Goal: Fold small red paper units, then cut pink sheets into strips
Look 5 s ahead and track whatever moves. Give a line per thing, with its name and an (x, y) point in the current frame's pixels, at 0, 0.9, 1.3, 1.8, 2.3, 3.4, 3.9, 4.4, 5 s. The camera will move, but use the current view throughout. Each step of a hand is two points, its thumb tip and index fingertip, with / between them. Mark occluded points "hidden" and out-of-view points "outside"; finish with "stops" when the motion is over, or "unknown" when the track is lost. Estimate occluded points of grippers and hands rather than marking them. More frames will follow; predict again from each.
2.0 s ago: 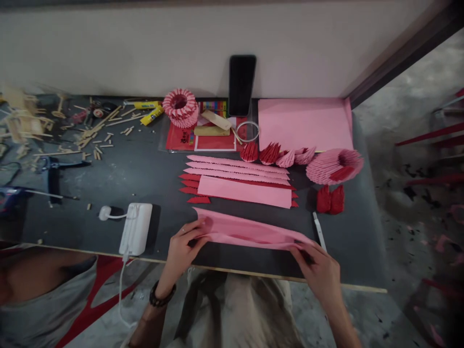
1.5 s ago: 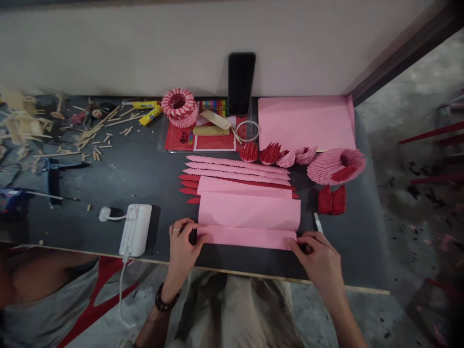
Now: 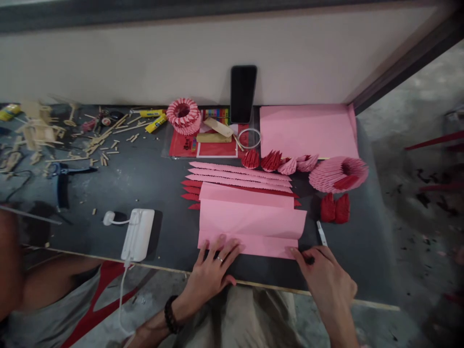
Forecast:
folded pink paper sheet: (251, 229) (250, 230) (250, 229) (250, 229) (248, 228) (249, 240) (220, 232) (235, 251) (247, 256)
left hand: (235, 275)/(243, 249) (234, 272)/(244, 251) (202, 266)/(213, 249) (189, 258)/(204, 248) (183, 257)/(198, 248) (241, 226)/(241, 229) (214, 255)/(215, 243) (236, 279)/(239, 284) (228, 283)/(243, 268)
right hand: (295, 248)/(302, 261) (287, 276)/(280, 257) (299, 269)/(289, 257) (216, 279)/(215, 255) (296, 275)/(290, 259) (296, 287)/(290, 268) unknown

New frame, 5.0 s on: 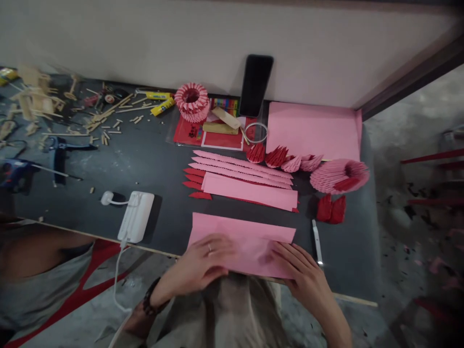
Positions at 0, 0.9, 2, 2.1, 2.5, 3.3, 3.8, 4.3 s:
folded pink paper sheet: (243, 246) (246, 235) stops
left hand: (224, 269)/(239, 256) (206, 246)/(212, 235) (208, 243)/(224, 228) (210, 245)/(227, 233) (211, 252)/(226, 236) (231, 269)/(244, 250) (231, 270)/(243, 248) (188, 253)/(202, 240)
right hand: (286, 269)/(269, 251) (279, 244)/(275, 242) (281, 241)/(279, 241) (282, 241)/(278, 241) (281, 244)/(277, 241) (281, 249)/(275, 243) (268, 268)/(261, 254) (289, 269)/(283, 258)

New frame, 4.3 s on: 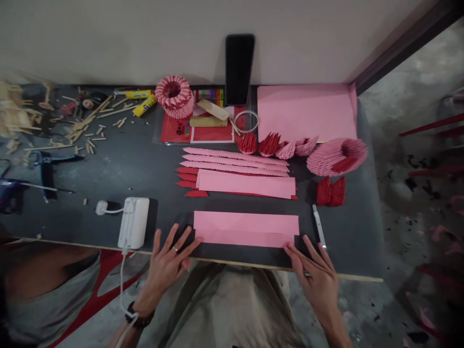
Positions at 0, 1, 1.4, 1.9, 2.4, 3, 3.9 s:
folded pink paper sheet: (246, 229) (261, 217) (215, 229) (215, 241) (213, 236) stops
slim silver craft knife: (320, 229) (320, 229) (307, 230) (269, 257) (277, 244) (279, 230) (280, 225)
left hand: (191, 253)/(203, 238) (222, 227)/(222, 227) (212, 243)/(209, 235) (236, 249)/(248, 229) (242, 249)/(256, 235) (247, 249)/(267, 234) (247, 247)/(263, 230)
right hand: (293, 257)/(286, 247) (323, 251)/(334, 238) (316, 240)/(317, 235) (293, 257)/(277, 253) (301, 250)/(282, 242) (302, 236)/(286, 228) (299, 227)/(282, 220)

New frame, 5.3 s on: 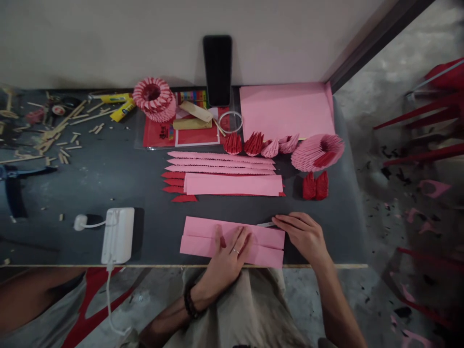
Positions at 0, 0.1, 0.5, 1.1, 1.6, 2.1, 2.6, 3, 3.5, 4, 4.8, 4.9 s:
folded pink paper sheet: (232, 242) (232, 242) (231, 242) (232, 241) (233, 241) (232, 242) (234, 243) (231, 241) (240, 244) (240, 245) (251, 250) (258, 251)
slim silver craft knife: (268, 224) (268, 224) (250, 213) (293, 238) (293, 249) (283, 234) (282, 229) (262, 223) (269, 226) (261, 223) (258, 227) (263, 227)
left hand: (242, 254)/(253, 238) (242, 254)/(252, 238) (242, 254)/(253, 239) (255, 241)/(254, 231) (250, 233)/(250, 226) (243, 232)/(249, 225) (250, 255)/(252, 235) (240, 249)/(241, 231) (251, 255)/(251, 234) (250, 256)/(251, 234) (241, 255)/(237, 231) (246, 256)/(244, 232)
right hand: (288, 226)/(272, 221) (287, 223)/(270, 220) (270, 216)/(258, 213) (308, 238)/(294, 235) (312, 250)/(293, 245) (305, 236)/(287, 230) (297, 231)/(280, 227) (276, 220)/(262, 217) (283, 224)/(272, 221) (272, 219)/(264, 219) (269, 220)/(260, 219) (274, 221)/(265, 220)

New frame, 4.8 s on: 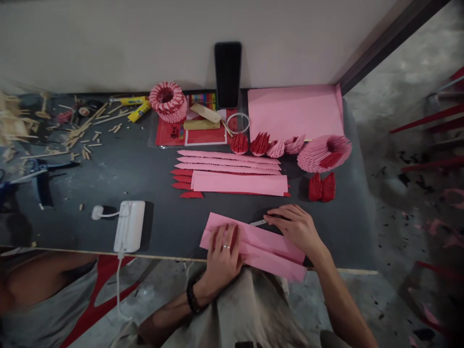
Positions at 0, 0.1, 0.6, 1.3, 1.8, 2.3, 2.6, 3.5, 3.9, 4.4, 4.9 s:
folded pink paper sheet: (254, 247) (261, 249) (264, 248) (264, 249) (261, 250) (259, 249) (251, 247) (245, 236) (245, 236) (245, 236) (253, 228)
pink paper strip: hidden hidden hidden hidden (261, 235) (258, 236) (251, 232) (243, 213) (242, 184) stops
slim silver craft knife: (261, 222) (265, 222) (262, 219) (234, 211) (249, 206) (310, 219) (323, 227) (323, 227) (323, 227) (323, 227) (311, 223)
left hand: (244, 252)/(241, 229) (249, 254)/(247, 230) (252, 255)/(255, 232) (254, 256)/(253, 236) (245, 248)/(247, 231) (232, 228)/(240, 216) (222, 227)/(227, 222) (216, 206)/(222, 210) (210, 197)/(226, 187) (209, 195)/(223, 180) (220, 227)/(226, 226)
right hand: (273, 219)/(265, 218) (278, 220)/(269, 218) (273, 218)/(266, 216) (248, 214)/(241, 210) (263, 211)/(257, 206) (323, 233)/(318, 222) (281, 233)/(275, 222) (270, 210)/(268, 213) (276, 193)/(267, 189) (270, 209)/(265, 203) (316, 228)/(313, 214)

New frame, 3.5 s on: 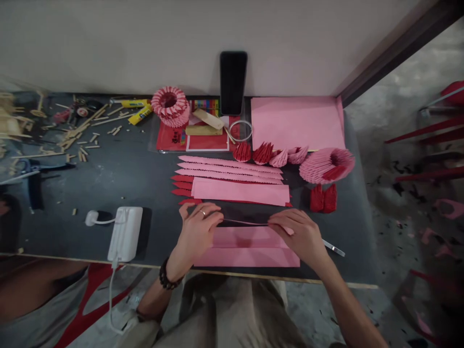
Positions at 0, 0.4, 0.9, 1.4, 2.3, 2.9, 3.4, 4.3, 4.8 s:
folded pink paper sheet: (246, 247) (246, 247) (246, 247) (254, 239) (199, 242) (206, 248) stops
pink paper strip: (244, 222) (243, 192) stops
slim silver craft knife: (331, 246) (331, 246) (331, 246) (317, 239) (284, 243) (267, 259) (270, 242) stops
left hand: (217, 215)/(223, 219) (211, 205)/(228, 195) (210, 204)/(225, 188) (220, 238)/(226, 236) (238, 257)/(246, 246) (241, 252)/(250, 240) (249, 261)/(252, 242) (249, 261)/(255, 243) (247, 261)/(256, 243)
right hand: (273, 221)/(270, 224) (278, 203)/(269, 199) (271, 220)/(267, 213) (319, 241)/(316, 227) (296, 252)/(287, 240) (275, 258)/(267, 253) (276, 241)/(277, 236) (280, 238)/(275, 234) (279, 236)/(275, 234)

